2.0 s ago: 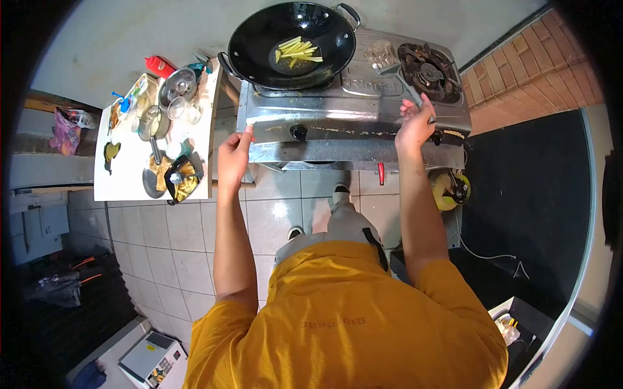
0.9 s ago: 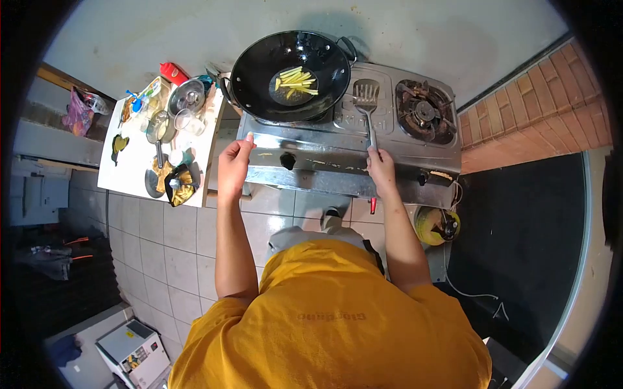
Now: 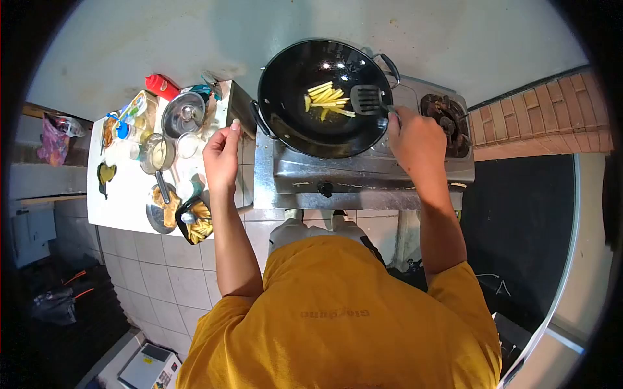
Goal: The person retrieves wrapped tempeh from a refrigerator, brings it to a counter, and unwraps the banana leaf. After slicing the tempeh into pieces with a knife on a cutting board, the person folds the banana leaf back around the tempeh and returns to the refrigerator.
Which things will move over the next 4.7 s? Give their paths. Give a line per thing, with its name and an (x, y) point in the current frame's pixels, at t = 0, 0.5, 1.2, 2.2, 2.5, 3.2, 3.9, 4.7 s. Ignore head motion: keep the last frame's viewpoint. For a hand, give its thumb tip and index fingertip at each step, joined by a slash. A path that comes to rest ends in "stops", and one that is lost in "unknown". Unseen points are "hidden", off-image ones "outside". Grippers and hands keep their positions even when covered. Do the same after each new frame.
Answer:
metal slotted spatula: (378, 104) (332, 65) (374, 78) (403, 137) (405, 148) hidden hidden hidden
left hand: (234, 125)/(241, 135) (225, 102)/(231, 113) (233, 98)/(238, 110) (279, 157)/(281, 165) (267, 217)/(264, 226) outside outside outside
right hand: (391, 115)/(397, 115) (353, 87)/(355, 76) (398, 115)/(403, 105) (404, 177)/(413, 175) (406, 180)/(416, 178) (209, 351)/(197, 347) outside outside

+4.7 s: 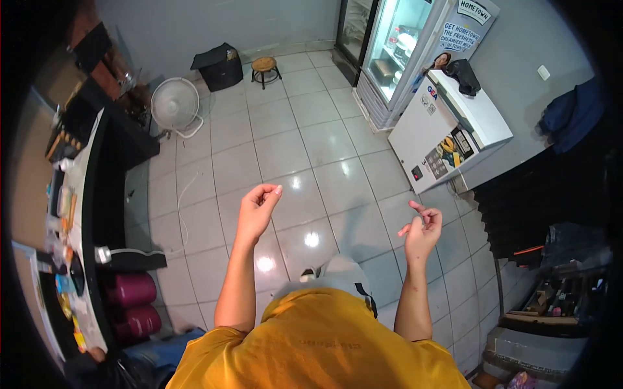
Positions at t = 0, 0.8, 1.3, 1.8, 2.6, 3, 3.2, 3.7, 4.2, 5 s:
black-framed glass refrigerator door: (354, 34) (354, 34) (354, 34) (354, 34) (354, 34) (390, 13) (387, 7) outside outside outside
left hand: (280, 188)/(280, 192) (290, 32)/(290, 35) outside outside outside outside outside outside outside outside
right hand: (415, 219)/(423, 213) (364, 30)/(363, 27) (352, 8)/(353, 3) outside outside outside outside outside outside outside

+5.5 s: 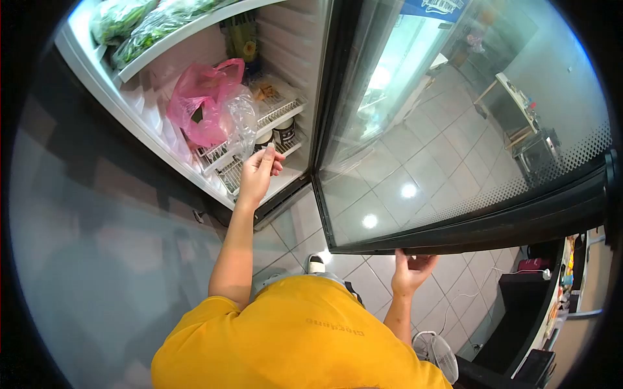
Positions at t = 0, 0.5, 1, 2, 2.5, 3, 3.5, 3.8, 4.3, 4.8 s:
black-framed glass refrigerator door: (448, 131) (438, 118) (328, 19) (328, 19) (328, 19) (328, 19) (328, 19) (328, 19) (457, 130) (451, 153)
pink plastic bag: (204, 101) (204, 101) (199, 111) (201, 124) (206, 117) (200, 105) stops
tempeh wrapped in banana leaf: hidden hidden hidden hidden (196, 119) (218, 82) (310, 121) (361, 174) (357, 208) (245, 227)
left hand: (270, 147)/(282, 160) (239, 123)/(221, 116) (191, 140)/(188, 138) (198, 156)/(194, 156) (193, 150)/(189, 148) (221, 149)/(220, 134) (272, 132)/(282, 130) (338, 166)/(343, 166) (329, 192)/(336, 180) (199, 209)/(231, 182)
right hand: (398, 250)/(427, 239) (439, 227)/(459, 230) (246, 103)/(246, 99) (185, 124)/(179, 120) (181, 113)/(178, 102) (222, 70)/(233, 66) (337, 109)/(336, 109) (388, 167)/(387, 163) (465, 199)/(474, 195) (446, 239)/(431, 233)

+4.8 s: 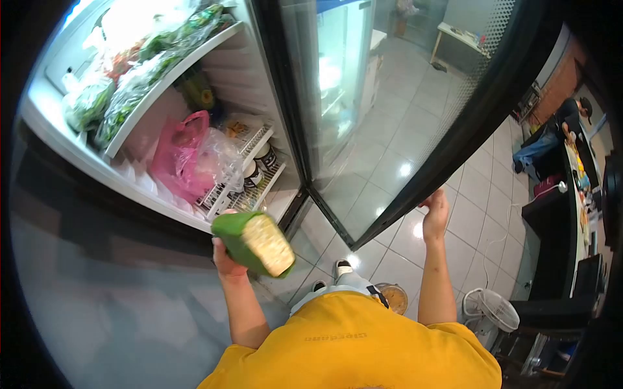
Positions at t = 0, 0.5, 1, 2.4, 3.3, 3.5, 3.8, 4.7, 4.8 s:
black-framed glass refrigerator door: (394, 107) (215, 143) (194, 144) hidden hidden hidden hidden hidden hidden
tempeh wrapped in banana leaf: (253, 242) (187, 329) (213, 280) (522, 134) (574, 191) (578, 194) (584, 196) (589, 203) (590, 200)
left hand: (209, 240)/(228, 210) (150, 327)/(149, 285) (170, 290)/(174, 252) (519, 124)/(518, 128) (575, 183)/(573, 187) (580, 186)/(577, 191) (586, 188)/(584, 192) (590, 197)/(588, 197) (591, 194)/(589, 195)
right hand: (436, 187)/(421, 188) (322, 214)/(313, 212) (318, 201)/(315, 199) (530, 146)/(531, 151) (576, 198)/(575, 202) (581, 200)/(580, 205) (586, 210)/(585, 211) (582, 216)/(586, 222) (577, 221)/(583, 225)

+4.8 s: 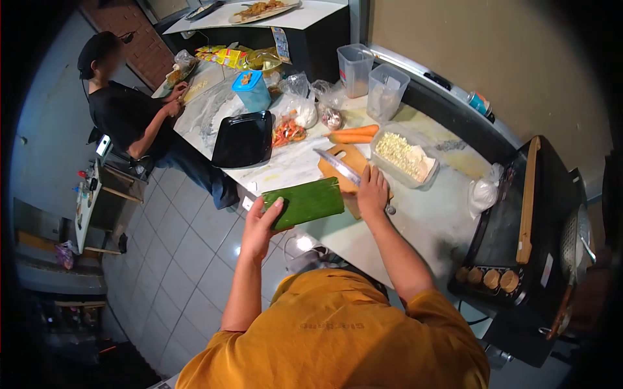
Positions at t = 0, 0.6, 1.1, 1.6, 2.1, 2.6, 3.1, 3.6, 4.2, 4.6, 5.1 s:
tempeh wrapped in banana leaf: (304, 203) (290, 173) (301, 162) (299, 165) (342, 200) (339, 201) (337, 199) (338, 201) (337, 206) (343, 207) (347, 207)
long steel knife: (350, 176) (353, 210) (360, 210) (433, 173) (418, 152) stops
wooden cutting board: (349, 175) (347, 201) stops
left hand: (280, 201)/(281, 194) (260, 172)/(268, 167) (269, 157)/(277, 154) (273, 159)/(280, 158) (327, 187)/(331, 190) (323, 193)/(311, 184) (329, 195)/(319, 180) (329, 209)/(329, 187) (330, 220)/(336, 196) (333, 216)/(335, 199) (336, 208)/(335, 203)
right hand: (349, 188)/(370, 164) (357, 220)/(376, 203) (372, 229)/(388, 222) (423, 209)/(427, 212) (415, 171)/(422, 173) (390, 182)/(404, 171) (342, 221)/(358, 187) (348, 222)/(353, 195) (340, 223)/(342, 195) (351, 226)/(359, 196) (356, 224)/(365, 199)

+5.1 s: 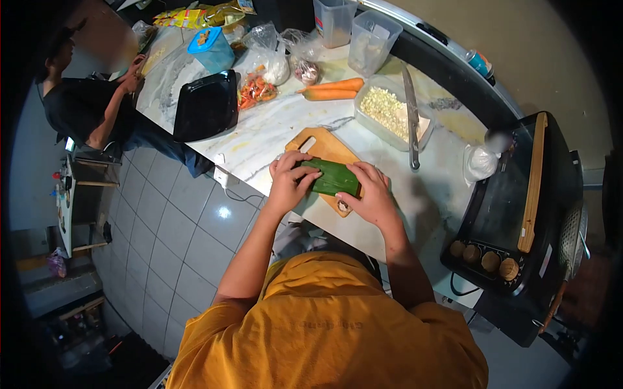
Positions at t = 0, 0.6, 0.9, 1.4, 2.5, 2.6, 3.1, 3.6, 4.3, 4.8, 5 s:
right hand: (341, 197)/(350, 167) (353, 188)/(359, 173) (351, 190)/(361, 173) unknown

